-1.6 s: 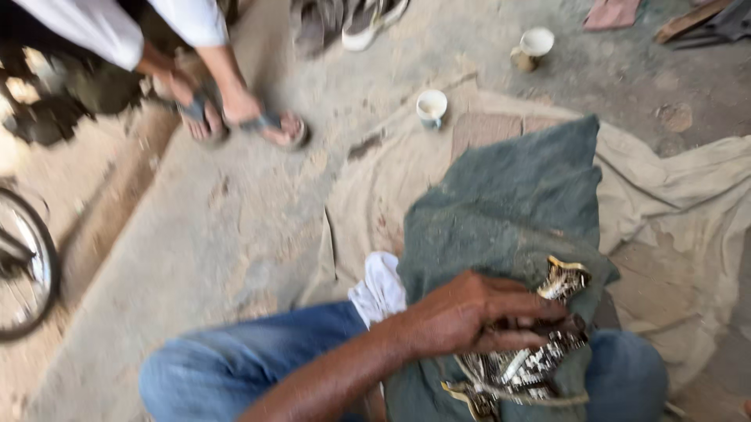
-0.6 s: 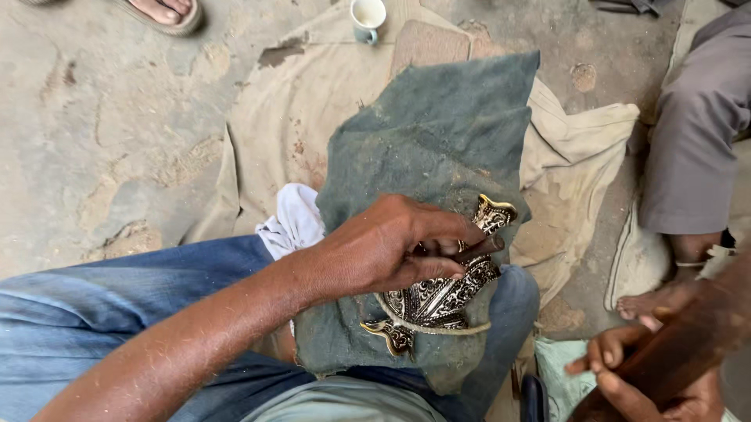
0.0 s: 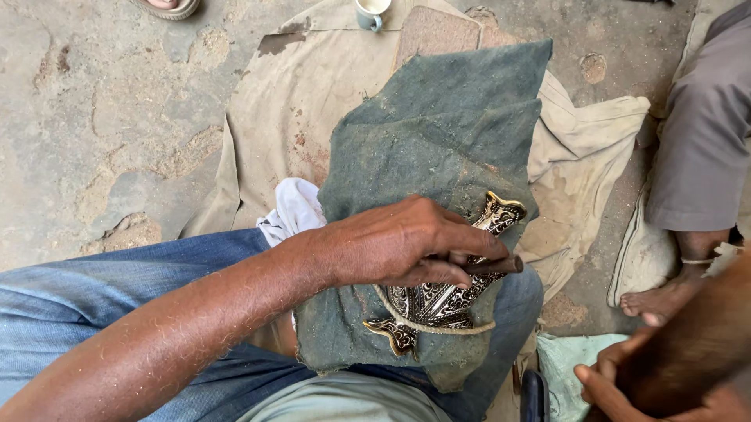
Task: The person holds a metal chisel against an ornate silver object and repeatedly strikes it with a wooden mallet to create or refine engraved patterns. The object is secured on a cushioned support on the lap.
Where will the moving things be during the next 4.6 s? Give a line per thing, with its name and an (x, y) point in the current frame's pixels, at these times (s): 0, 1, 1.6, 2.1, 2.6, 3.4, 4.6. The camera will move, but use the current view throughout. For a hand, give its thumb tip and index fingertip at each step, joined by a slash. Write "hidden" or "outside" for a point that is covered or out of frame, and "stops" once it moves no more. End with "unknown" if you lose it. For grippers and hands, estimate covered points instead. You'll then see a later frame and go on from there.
metal chisel: (489, 266) (492, 268) (489, 266) (490, 266) (490, 270) (490, 294) (497, 289)
wooden mallet: (692, 340) (648, 328) (628, 315) (666, 319) (662, 330) (667, 372) (664, 373)
left hand: (476, 295)/(512, 257) (471, 290)/(502, 255) (474, 291)/(508, 255) (475, 292)/(510, 258) (474, 293)/(505, 263) (468, 311)/(520, 287) (473, 309)/(523, 286)
right hand: (585, 376)/(605, 362) (595, 373)/(623, 332) (584, 360)/(604, 345) (601, 375)/(626, 356) (606, 381)/(617, 367) (584, 389)/(601, 386) (575, 363)/(593, 356)

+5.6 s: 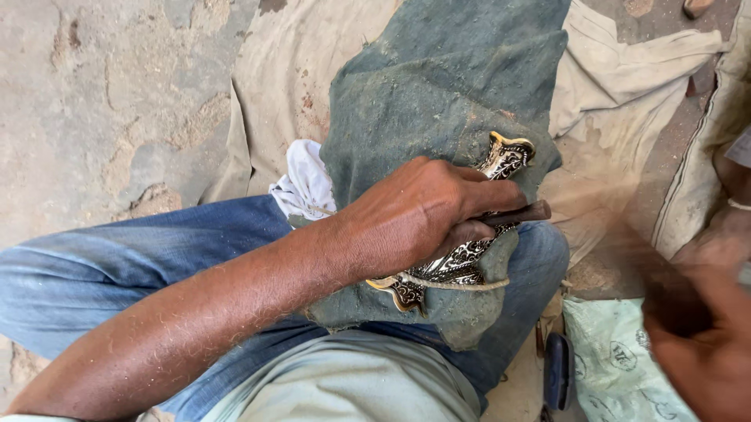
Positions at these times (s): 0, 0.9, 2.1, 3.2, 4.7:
metal chisel: (513, 216) (446, 385) (521, 399) (516, 407) hidden
dark blue case: (557, 372) (557, 372) (577, 389) (551, 381) hidden
left hand: (495, 244)/(520, 202) (418, 380)/(447, 375) (494, 412)/(504, 410) (484, 411)/(504, 418) outside
right hand: (637, 295)/(646, 289) (488, 376)/(499, 353) (573, 406)/(583, 402) (512, 369)/(518, 362) (459, 378)/(458, 372)

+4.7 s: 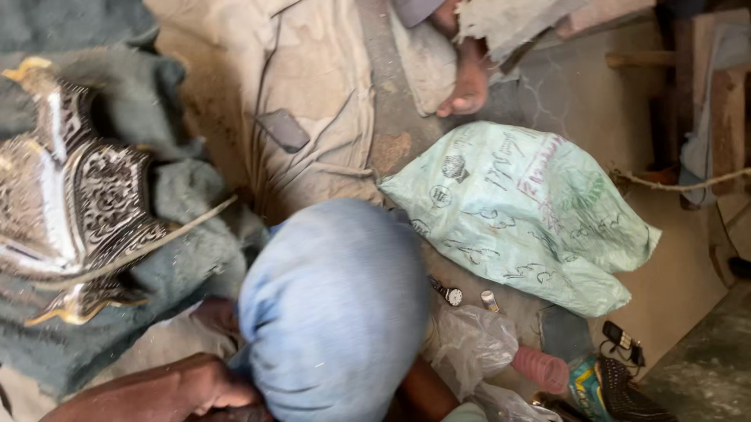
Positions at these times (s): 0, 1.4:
left hand: (247, 418)/(262, 390) (302, 347)/(319, 327)
right hand: (347, 305)/(346, 301) (404, 197)/(403, 195)

